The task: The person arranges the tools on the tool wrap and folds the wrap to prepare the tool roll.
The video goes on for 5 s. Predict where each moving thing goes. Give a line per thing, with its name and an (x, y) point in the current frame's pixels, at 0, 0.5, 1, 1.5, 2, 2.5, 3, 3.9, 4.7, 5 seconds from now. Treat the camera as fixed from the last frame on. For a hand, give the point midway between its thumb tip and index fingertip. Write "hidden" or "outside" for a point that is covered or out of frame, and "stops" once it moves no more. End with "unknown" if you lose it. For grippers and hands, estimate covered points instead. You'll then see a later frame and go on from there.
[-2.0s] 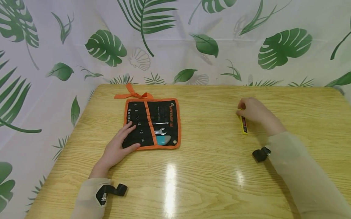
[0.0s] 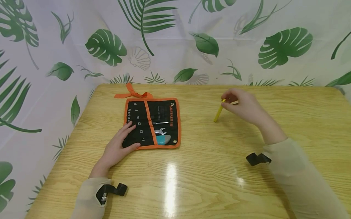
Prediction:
yellow utility knife: (220, 111) (210, 111) (202, 111) (191, 108) (179, 108) (166, 105) (161, 105) (163, 109) stops
right hand: (223, 102) (214, 105) (207, 105) (200, 105) (190, 103) (179, 101) (175, 101) (178, 107) (177, 106) (173, 108)

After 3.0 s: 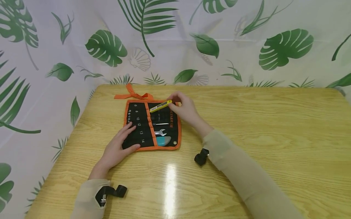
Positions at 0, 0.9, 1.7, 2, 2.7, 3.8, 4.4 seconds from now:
yellow utility knife: (161, 106) (163, 110) (162, 109) (161, 111) (158, 112) (154, 112) (153, 113)
right hand: (175, 102) (178, 108) (177, 107) (174, 109) (171, 109) (165, 111) (162, 112)

